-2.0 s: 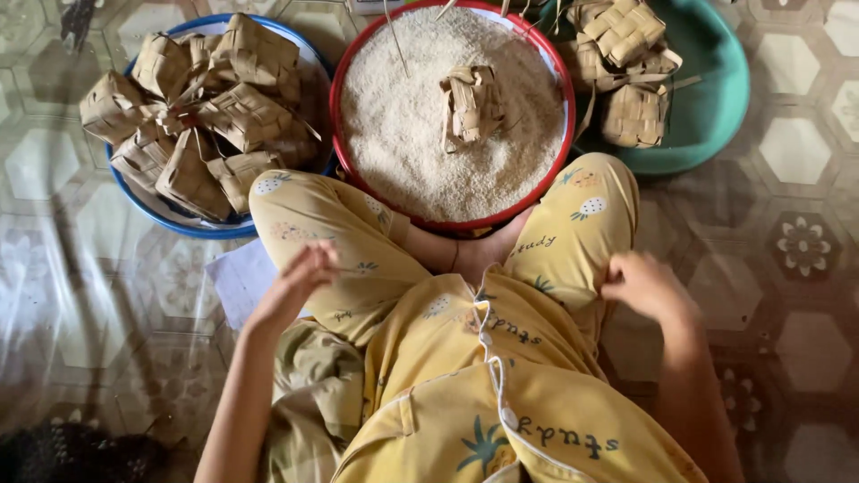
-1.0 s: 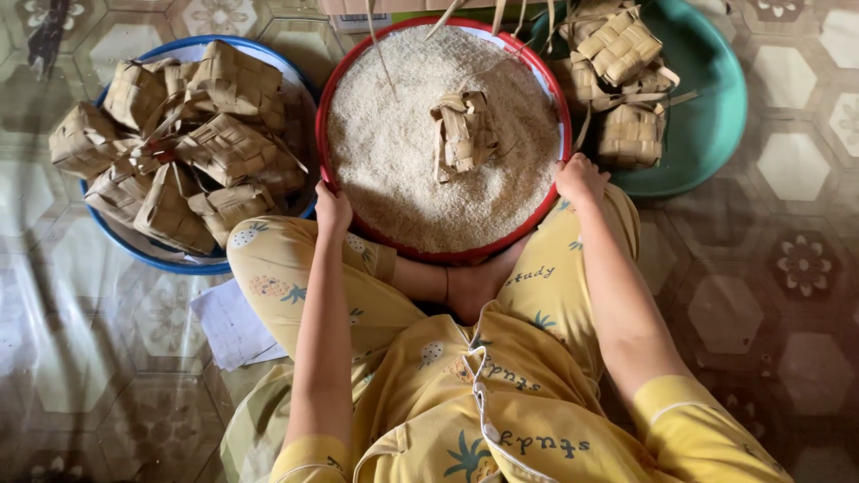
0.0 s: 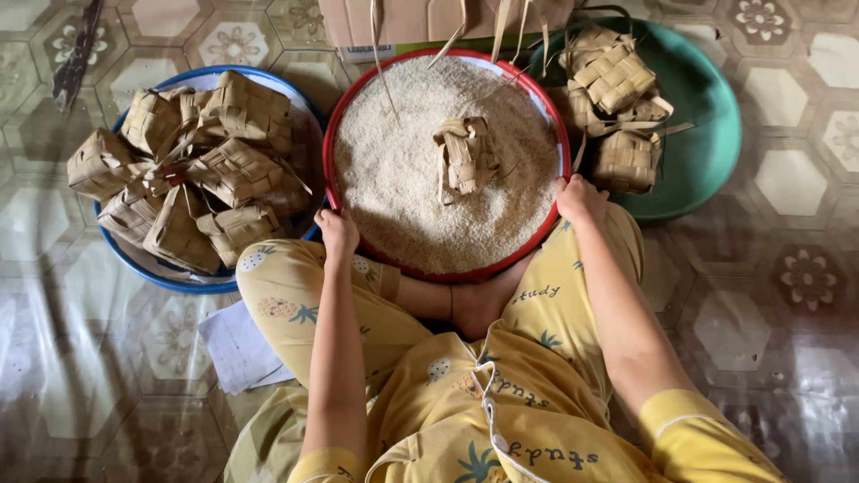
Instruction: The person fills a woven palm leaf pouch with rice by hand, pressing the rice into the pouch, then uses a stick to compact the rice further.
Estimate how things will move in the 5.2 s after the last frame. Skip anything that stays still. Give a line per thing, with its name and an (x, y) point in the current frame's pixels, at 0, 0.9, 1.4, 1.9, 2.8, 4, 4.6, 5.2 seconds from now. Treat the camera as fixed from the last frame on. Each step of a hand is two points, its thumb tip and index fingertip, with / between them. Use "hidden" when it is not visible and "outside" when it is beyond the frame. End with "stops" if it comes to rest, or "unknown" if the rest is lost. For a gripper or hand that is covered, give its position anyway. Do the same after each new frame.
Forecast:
left hand: (342, 207)/(333, 213) (332, 203)/(313, 200) (345, 207)/(322, 202) (341, 216)/(323, 202) (345, 216)/(323, 203) (345, 214)/(317, 202) (346, 217)/(319, 204) (348, 206)/(320, 191)
right hand: (559, 176)/(570, 184) (556, 175)/(568, 183) (542, 172)/(564, 165) (415, 275)/(397, 268) (391, 198)/(379, 189) (435, 170)/(464, 116) (445, 175)/(467, 128) (433, 165)/(456, 131)

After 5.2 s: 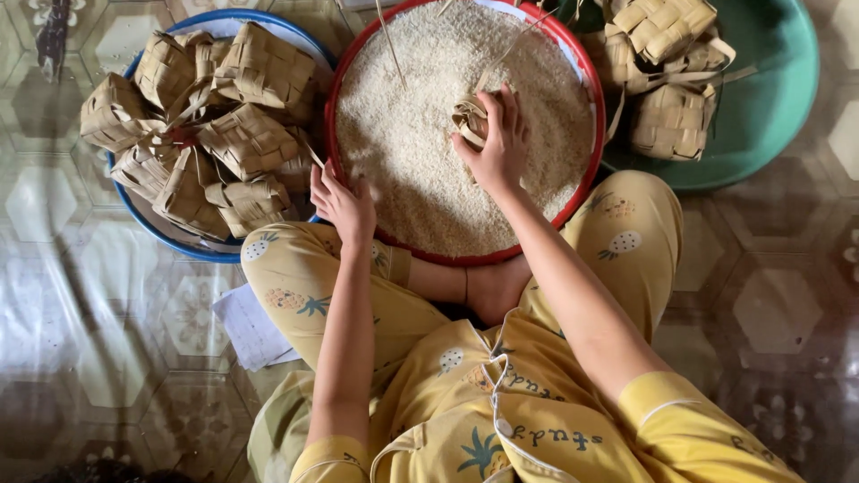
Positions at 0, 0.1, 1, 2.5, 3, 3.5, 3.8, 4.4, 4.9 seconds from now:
left hand: (360, 180)/(330, 165) (359, 176)/(339, 161) (406, 110)/(412, 112) (396, 80)/(406, 84) (583, 213)/(575, 198) (733, 473)/(799, 464) (692, 430)/(724, 407) (535, 205)/(533, 195) (416, 103)/(426, 99)

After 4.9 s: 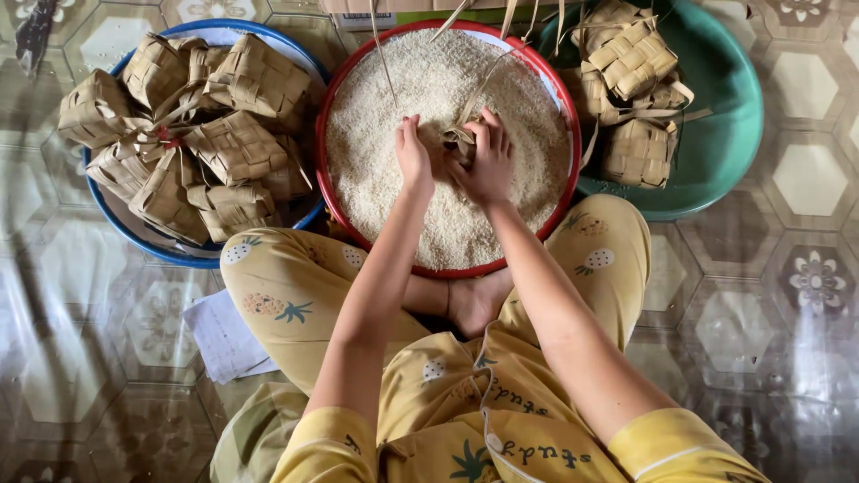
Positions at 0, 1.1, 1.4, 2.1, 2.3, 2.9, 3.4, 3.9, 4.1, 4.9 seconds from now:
left hand: (411, 122)/(420, 119) (418, 104)/(428, 115) (410, 133)/(421, 135) (460, 85)/(479, 94) (417, 99)/(424, 96) (394, 118)/(411, 117) (446, 93)/(460, 91) (406, 123)/(423, 121) (400, 110)/(411, 115) (429, 113)/(430, 117)

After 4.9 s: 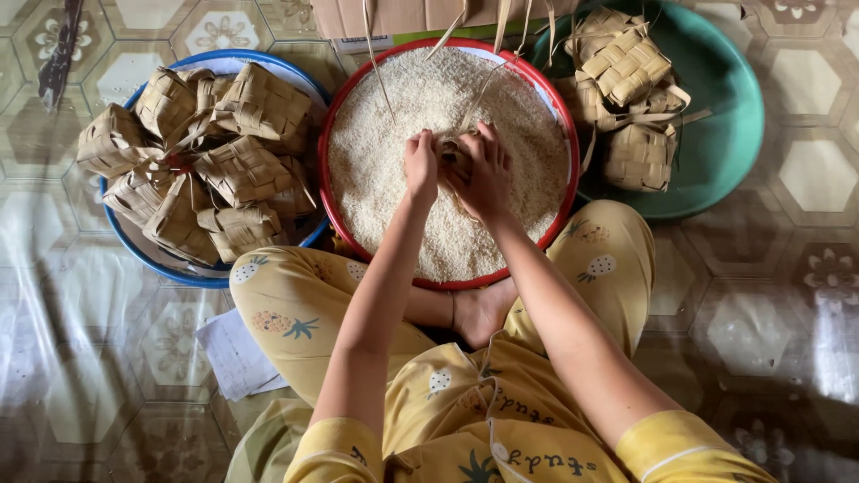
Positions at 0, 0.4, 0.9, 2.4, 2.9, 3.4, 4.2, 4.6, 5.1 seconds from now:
left hand: (425, 127)/(428, 131) (396, 125)/(412, 123) (432, 111)/(451, 113) (403, 136)/(421, 129) (452, 118)/(463, 119) (410, 135)/(418, 134) (450, 198)/(425, 174) (465, 249)/(435, 215) (440, 180)/(426, 153)

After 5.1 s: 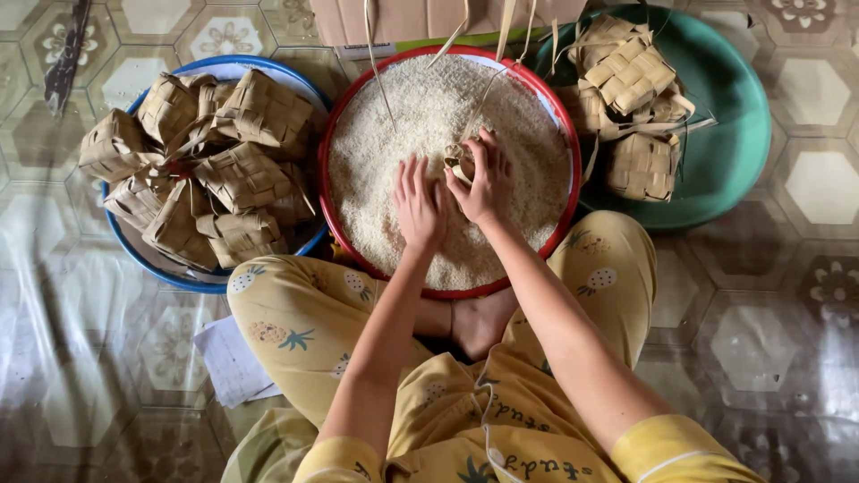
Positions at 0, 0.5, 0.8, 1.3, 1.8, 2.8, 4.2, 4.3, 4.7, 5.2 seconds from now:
left hand: (441, 185)/(427, 158) (439, 155)/(431, 145) stops

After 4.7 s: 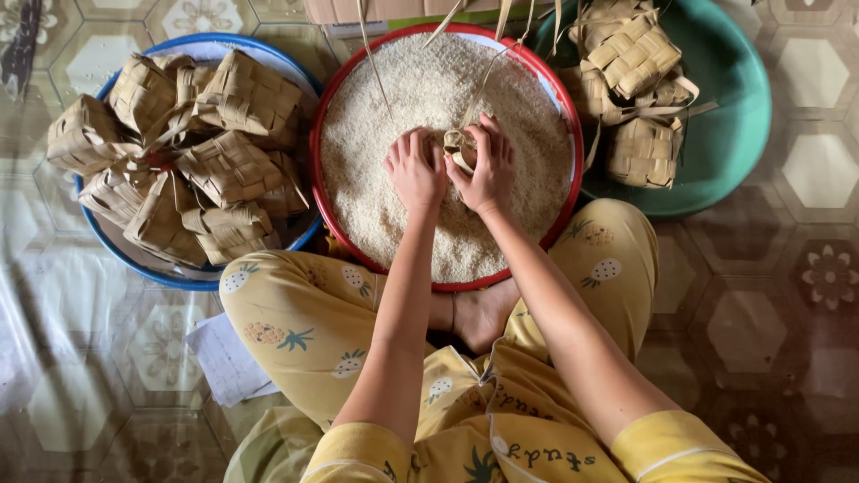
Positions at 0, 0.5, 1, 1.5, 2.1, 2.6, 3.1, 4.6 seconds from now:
left hand: (436, 147)/(429, 138) (437, 147)/(429, 139) (398, 114)/(411, 123) (433, 88)/(458, 98) (388, 130)/(406, 125) (449, 78)/(476, 94) (417, 108)/(424, 119) (415, 120)/(427, 121)

